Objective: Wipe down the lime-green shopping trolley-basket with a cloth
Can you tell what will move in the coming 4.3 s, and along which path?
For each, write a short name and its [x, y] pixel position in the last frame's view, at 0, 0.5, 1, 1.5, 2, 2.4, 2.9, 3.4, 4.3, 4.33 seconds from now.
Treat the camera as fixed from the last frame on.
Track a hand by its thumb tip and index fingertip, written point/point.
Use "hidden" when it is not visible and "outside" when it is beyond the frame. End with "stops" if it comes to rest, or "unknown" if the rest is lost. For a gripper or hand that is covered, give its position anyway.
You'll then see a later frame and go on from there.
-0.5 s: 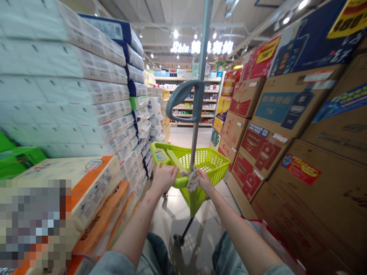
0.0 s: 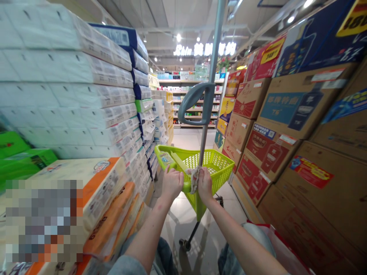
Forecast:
lime-green shopping trolley: [196, 166] [195, 166] [194, 168] [190, 169] [188, 168] [188, 166] [190, 164] [190, 168] stops
crumpled whitish cloth: [196, 180] [200, 148] [203, 160] [204, 155] [202, 172] [206, 143] [201, 173] [205, 174] [212, 171] [212, 172]
left hand: [183, 172]/[183, 183] [188, 174]/[188, 185] [193, 178]/[193, 185] [194, 180]/[194, 185] [194, 180]/[194, 185] [195, 180]/[194, 185] [196, 181]/[196, 179] [177, 168]/[178, 164] [182, 167]/[183, 167] [182, 167]/[183, 168]
right hand: [202, 169]/[197, 172] [204, 140]/[208, 135] [208, 150]/[209, 144] [208, 146]/[208, 141] [203, 160]/[204, 156] [210, 131]/[216, 124] [202, 170]/[201, 169] [204, 170]/[203, 170] [214, 168]/[214, 167] [214, 168]/[214, 167]

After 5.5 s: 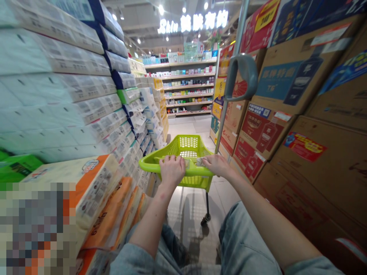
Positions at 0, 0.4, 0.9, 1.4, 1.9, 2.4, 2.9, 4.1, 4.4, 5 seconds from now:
crumpled whitish cloth: [201, 162] [203, 160] [207, 160] [204, 159] [202, 158] [203, 157] [203, 150] stops
left hand: [184, 160]/[181, 162] [171, 156]/[172, 160] [176, 156]/[174, 163] [179, 157]/[177, 163] [178, 157]/[176, 163] [181, 156]/[178, 163] [182, 154]/[180, 161] [184, 150]/[182, 156] [184, 153]/[181, 158] [179, 156]/[175, 165]
right hand: [203, 159]/[206, 166] [208, 157]/[202, 156] [210, 166]/[207, 159] [202, 153]/[205, 161] [204, 162]/[200, 158] [205, 155]/[203, 157] [202, 146]/[205, 156] unknown

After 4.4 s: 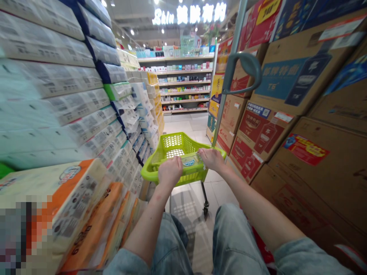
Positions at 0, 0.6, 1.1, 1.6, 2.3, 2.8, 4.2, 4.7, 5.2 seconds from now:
crumpled whitish cloth: [200, 156] [199, 155] [195, 155] [187, 163] [187, 161] [183, 163] [195, 156] [193, 157] [191, 163]
left hand: [179, 158]/[177, 162] [174, 161]/[170, 171] [176, 161]/[172, 171] [177, 164]/[174, 172] [174, 167]/[169, 175] [173, 168]/[170, 174] [174, 167]/[170, 176] [176, 167]/[172, 176] [177, 167]/[173, 176]
right hand: [199, 149]/[200, 157] [203, 156]/[198, 151] [193, 151]/[194, 157] [189, 162]/[183, 160] [187, 154]/[187, 160] [186, 167]/[180, 164] [194, 159]/[191, 153] [192, 156]/[191, 156] [179, 156]/[187, 160]

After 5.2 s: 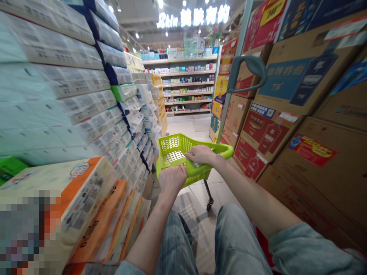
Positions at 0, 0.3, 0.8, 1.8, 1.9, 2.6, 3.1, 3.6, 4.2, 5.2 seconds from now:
crumpled whitish cloth: [195, 162] [194, 163] [202, 155] [199, 159] [200, 158] [203, 154] [190, 159] [192, 158] [208, 153] [202, 157]
left hand: [182, 165]/[177, 174] [180, 164]/[177, 172] [186, 164]/[182, 173] [185, 164]/[180, 172] [185, 164]/[180, 173] [182, 165]/[177, 174] [180, 164]/[176, 172] [186, 170]/[184, 170] [177, 164]/[174, 170] [184, 162]/[180, 168]
right hand: [184, 154]/[191, 159] [181, 156]/[188, 161] [202, 151]/[204, 156] [203, 170]/[198, 160] [206, 168]/[201, 160] [203, 148]/[201, 152] [190, 156]/[191, 160] [193, 153]/[193, 158] [206, 149]/[202, 150] [202, 172]/[200, 159]

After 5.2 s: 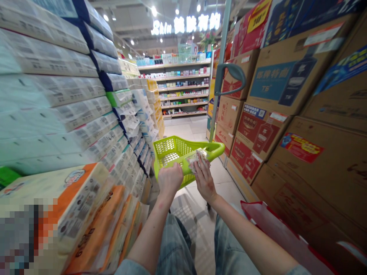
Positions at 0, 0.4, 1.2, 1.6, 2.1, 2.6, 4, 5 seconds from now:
lime-green shopping trolley: [181, 159] [182, 160] [181, 161] [181, 162] [182, 164] [183, 164] [182, 165] [178, 167]
crumpled whitish cloth: [197, 159] [214, 152] [199, 159] [198, 160] [192, 167] [205, 174] [206, 164] [205, 170]
left hand: [179, 165]/[176, 171] [182, 167]/[179, 173] [185, 173]/[182, 181] [179, 172]/[180, 181] [185, 172]/[185, 181] [183, 170]/[188, 170] [192, 172]/[196, 171] [189, 176]/[191, 176]
right hand: [197, 174]/[194, 161] [216, 151]/[210, 148] [197, 153]/[197, 159] [196, 164]/[191, 166] [192, 165]/[193, 170] [202, 188]/[206, 173] [208, 161]/[205, 164] [207, 166]/[209, 173]

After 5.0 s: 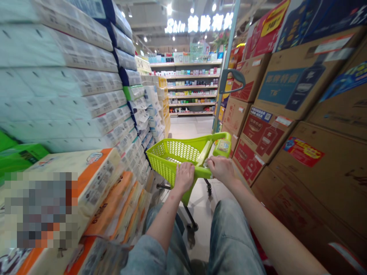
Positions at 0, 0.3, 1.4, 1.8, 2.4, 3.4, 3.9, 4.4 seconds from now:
lime-green shopping trolley: [183, 158] [183, 163] [178, 169] [178, 168] [180, 166] [180, 164] [182, 166] [182, 168]
crumpled whitish cloth: [208, 163] [208, 166] [220, 167] [213, 164] [205, 160] [203, 142] [204, 143] [205, 152]
left hand: [193, 167]/[194, 168] [196, 171]/[196, 172] [204, 177]/[200, 175] [201, 173]/[198, 179] [206, 174]/[199, 177] [207, 177]/[202, 181] [212, 179]/[206, 182] [212, 176]/[204, 179]
right hand: [210, 159]/[211, 165] [210, 167]/[209, 166] [226, 170]/[222, 167] [212, 159]/[215, 164] [206, 164]/[202, 160] [204, 143]/[203, 144] [205, 145]/[204, 146] [208, 159]/[204, 156]

